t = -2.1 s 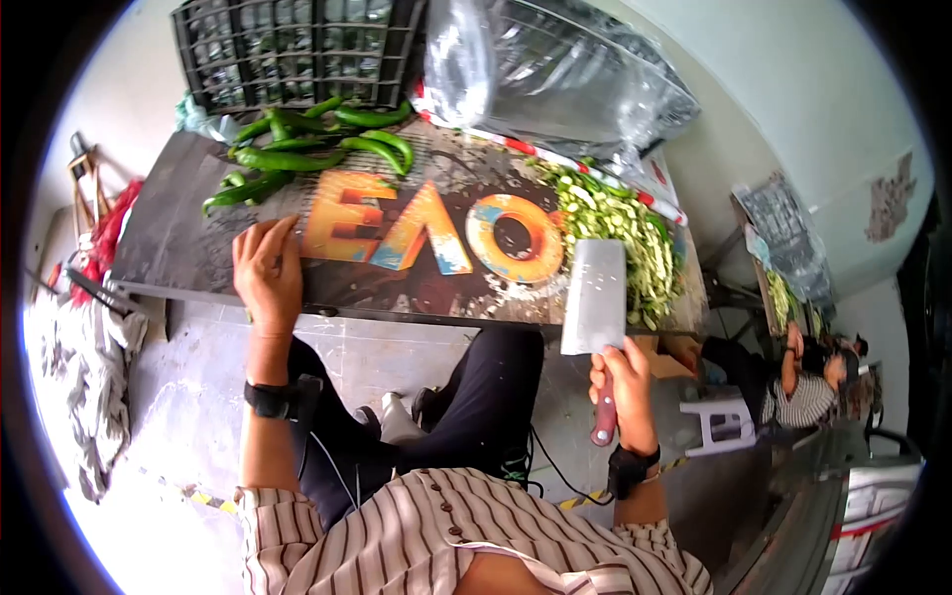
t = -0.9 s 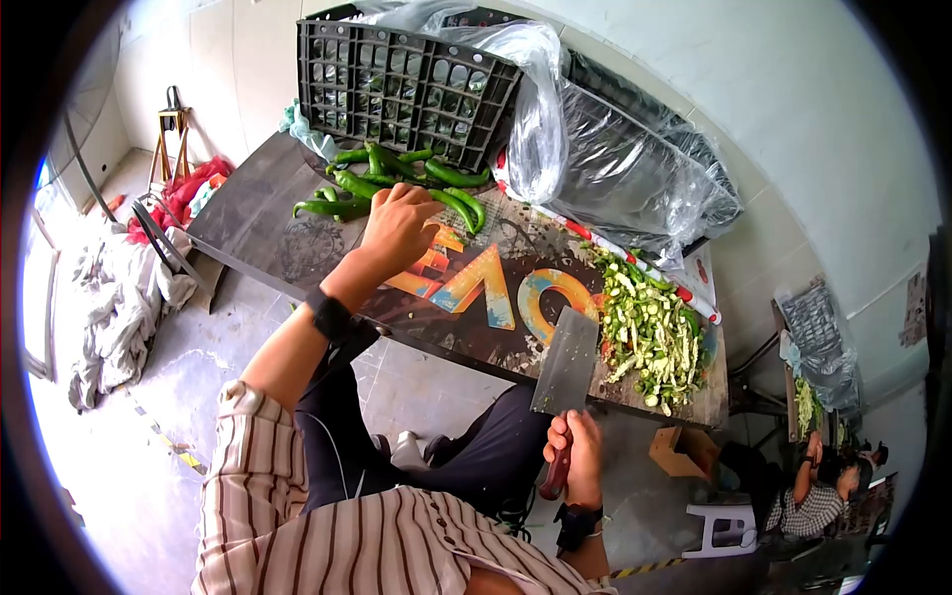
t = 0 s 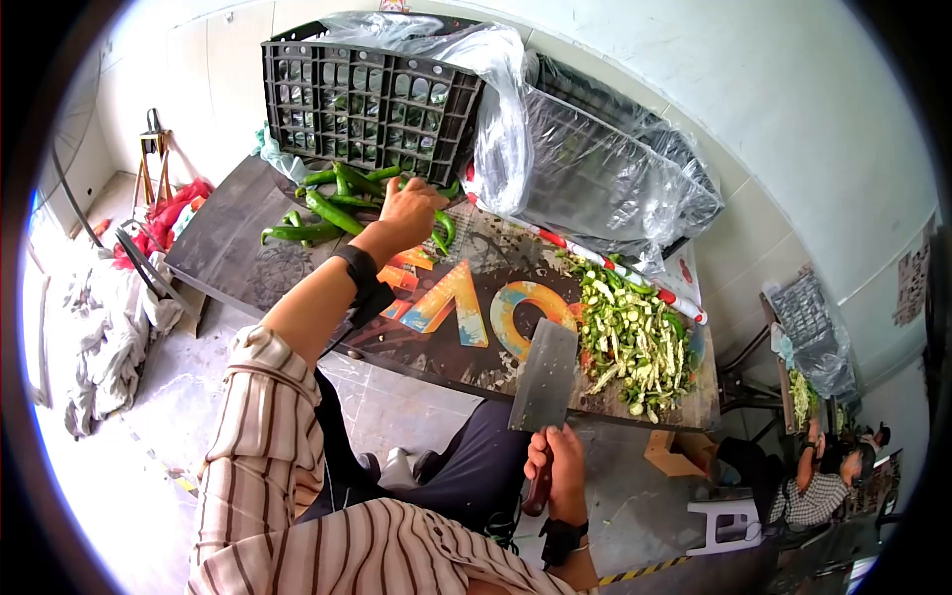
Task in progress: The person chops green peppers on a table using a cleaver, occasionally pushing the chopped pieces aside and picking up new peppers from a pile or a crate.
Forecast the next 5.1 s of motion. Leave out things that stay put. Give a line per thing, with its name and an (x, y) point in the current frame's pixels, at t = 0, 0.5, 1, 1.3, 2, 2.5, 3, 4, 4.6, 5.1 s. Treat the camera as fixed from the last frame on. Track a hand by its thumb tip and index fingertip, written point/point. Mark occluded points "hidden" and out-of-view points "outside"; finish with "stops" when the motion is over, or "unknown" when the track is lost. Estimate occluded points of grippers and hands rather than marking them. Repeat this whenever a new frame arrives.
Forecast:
cleaver with red handle: (543, 394) (543, 396) (543, 393) (551, 388) (471, 281) (456, 286) (484, 303) (470, 301) (458, 299) (438, 291)
curved green pepper: (446, 223) (476, 225) (426, 319) (420, 307) (436, 318) (435, 322) (431, 319) (423, 324) stops
left hand: (423, 212)/(444, 200) (457, 213)/(474, 210) (427, 328)/(437, 313) (419, 338)/(414, 313) (412, 329)/(416, 319) (410, 330)/(417, 316) (405, 325)/(413, 313) (424, 339)/(428, 327) (423, 340)/(427, 328) (419, 335)/(421, 324)
right hand: (552, 424)/(546, 430) (550, 424)/(546, 432) (551, 423)/(543, 432) (553, 419)/(555, 428) (495, 310)/(505, 306) (486, 307)/(499, 302) (509, 323)/(505, 308) (485, 350)/(497, 353) (471, 348)/(483, 348) (455, 337)/(466, 338)

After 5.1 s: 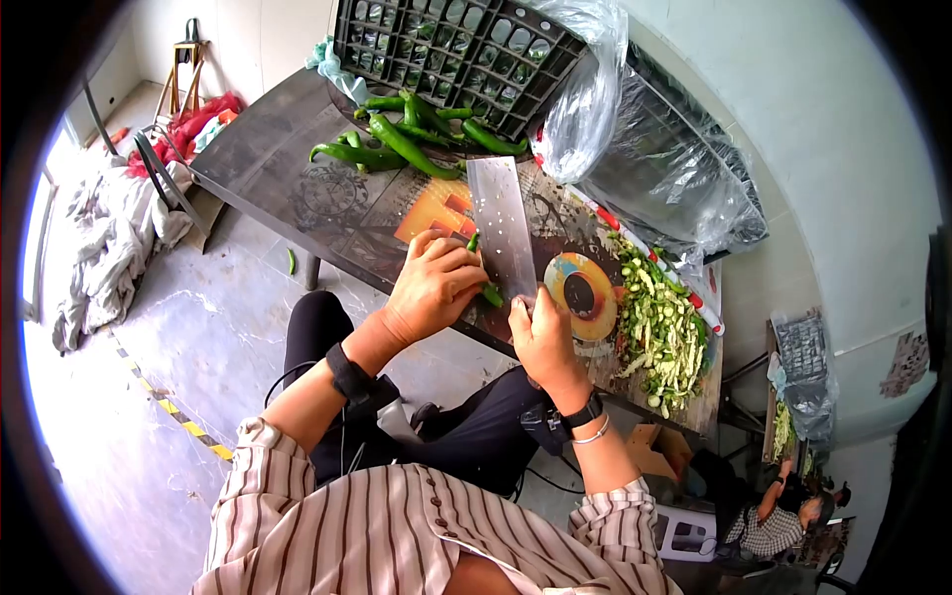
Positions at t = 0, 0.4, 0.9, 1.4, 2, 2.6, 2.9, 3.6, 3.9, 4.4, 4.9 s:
cleaver with red handle: (506, 247) (505, 245) (489, 226) (481, 216) (484, 222) (571, 233) (591, 293) (581, 324) (581, 327) (571, 324) (570, 326)
curved green pepper: (482, 277) (479, 277) (476, 274) (475, 268) (481, 275) (492, 274) (504, 283) (507, 286) (504, 285) (502, 265) (488, 263)
left hand: (477, 287)/(483, 277) (467, 271)/(472, 259) (465, 267)/(465, 260) (467, 266)/(467, 262) (465, 266)/(469, 251) (468, 263)/(483, 243) (486, 274)/(522, 261) (488, 274)/(515, 274) (486, 271)/(509, 271) (462, 282)/(487, 279) (468, 279)/(475, 259)
right hand: (514, 297)/(524, 300) (512, 297)/(522, 300) (496, 276)/(507, 279) (494, 246)/(508, 247) (505, 260)/(517, 260) (570, 275)/(564, 269) (583, 333)/(580, 333) (572, 357)/(569, 360) (571, 360)/(567, 365) (562, 359)/(560, 359) (561, 359)/(561, 363)

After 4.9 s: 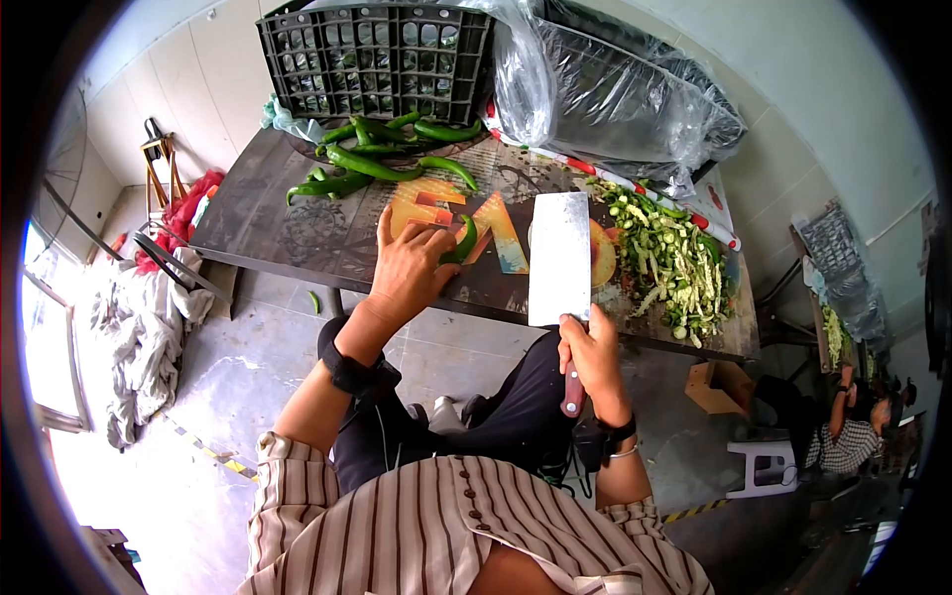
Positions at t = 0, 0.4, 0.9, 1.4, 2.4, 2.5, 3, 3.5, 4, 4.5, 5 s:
cleaver with red handle: (561, 278) (562, 279) (561, 279) (538, 264) (494, 248) (494, 247) (490, 246) (492, 221) (481, 238) (480, 217) (472, 231)
curved green pepper: (464, 242) (475, 249) (473, 248) (474, 257) (472, 260) (472, 260) (473, 261) (470, 258) (469, 261) (466, 259) (450, 257)
right hand: (561, 313)/(564, 317) (561, 314)/(561, 315) (562, 314)/(561, 314) (548, 307)/(554, 314) (523, 282)/(541, 277) (524, 282)/(541, 278) (516, 280)/(534, 278) (516, 258)/(533, 258) (502, 271)/(521, 270) (504, 249)/(520, 249) (497, 261)/(514, 257)

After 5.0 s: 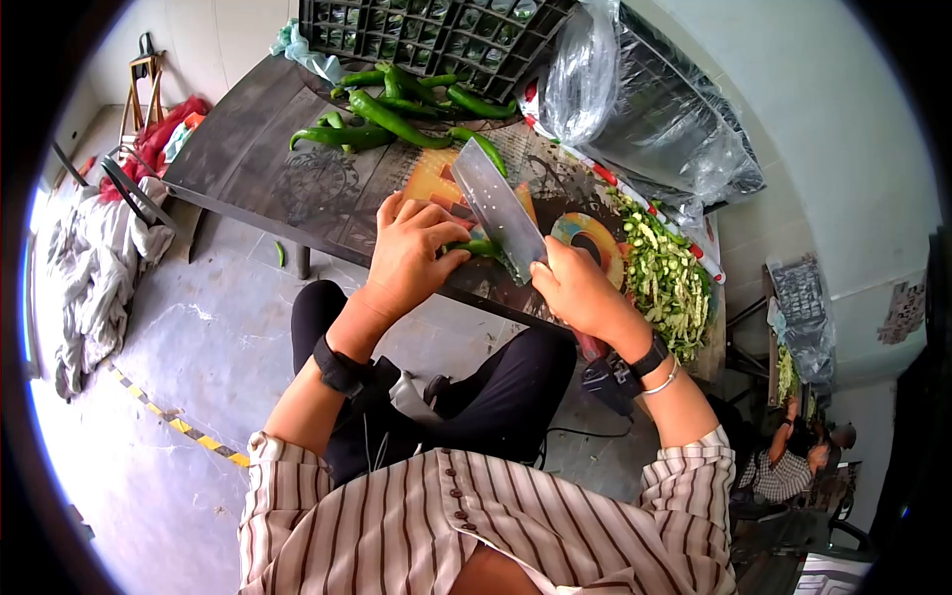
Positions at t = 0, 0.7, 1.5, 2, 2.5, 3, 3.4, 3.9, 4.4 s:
cleaver with red handle: (509, 225) (497, 213) (500, 221) (496, 201) (485, 211) (488, 199) (476, 214) (479, 191) (474, 212)
right hand: (532, 263)/(546, 261) (516, 247)/(532, 246) (525, 257)/(542, 253) (528, 239)/(547, 242) (519, 248)/(534, 246) (523, 239)/(541, 237) (514, 249)/(532, 246) (516, 235)/(535, 237) (512, 250)/(529, 249)

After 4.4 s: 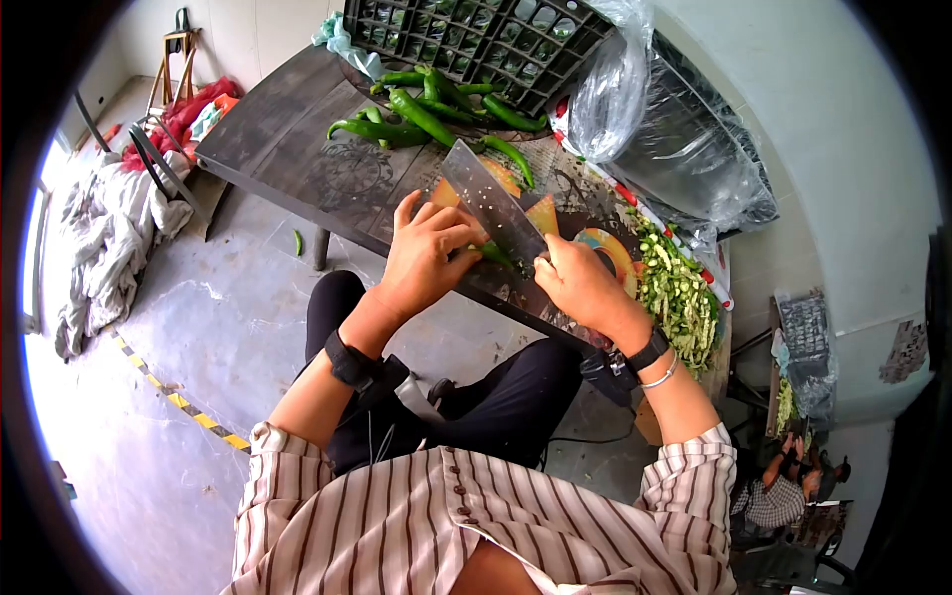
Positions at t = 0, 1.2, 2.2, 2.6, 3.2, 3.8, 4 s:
cleaver with red handle: (503, 217) (495, 220) (487, 218) (473, 195) (480, 218) (493, 202) (484, 215)
right hand: (536, 256)/(551, 257) (533, 258)/(547, 256) (527, 260)/(542, 257) (504, 229)/(522, 229) (520, 254)/(537, 251) (528, 242)/(542, 241) (527, 254)/(541, 252)

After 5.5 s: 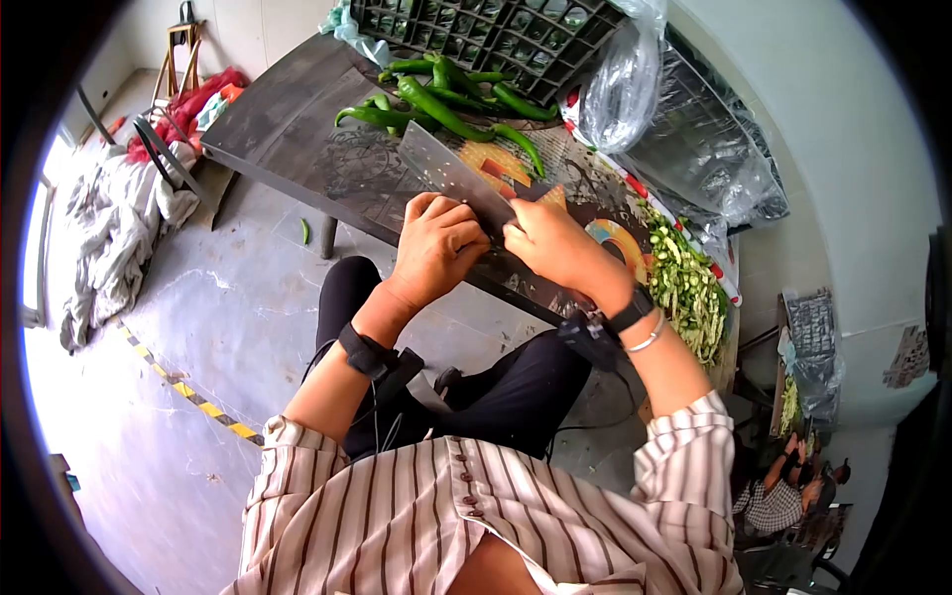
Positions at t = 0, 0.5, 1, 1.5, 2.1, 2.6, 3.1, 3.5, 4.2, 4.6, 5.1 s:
cleaver with red handle: (470, 189) (497, 196) (476, 197) (610, 226) (652, 319) (552, 298) (601, 277) (641, 317) (630, 320) (600, 301) (569, 263)
curved green pepper: hidden (493, 246) (492, 253) (527, 236) (577, 250) (621, 255) stops
curved green pepper: (525, 144) (525, 144) (525, 144) (525, 144) (525, 144) (525, 144) (525, 144) (531, 154) (555, 198) (513, 239) (500, 252)
left hand: (485, 244)/(481, 241) (478, 245)/(482, 237) (478, 247)/(477, 243) (486, 248)/(488, 225) (542, 238)/(541, 222) (459, 211)/(475, 196) (477, 166)/(491, 151) (503, 141)/(524, 134) (539, 191)/(556, 172) (512, 241)/(521, 223) (495, 257)/(489, 251)
right hand: (509, 225)/(523, 225) (534, 237)/(546, 240) (511, 236)/(527, 236) (614, 252)/(610, 254) (647, 348)/(647, 359) (567, 335)/(570, 342) (605, 303)/(607, 310) (640, 353)/(636, 357) (632, 356)/(628, 359) (610, 333)/(609, 337) (574, 313)/(586, 317)

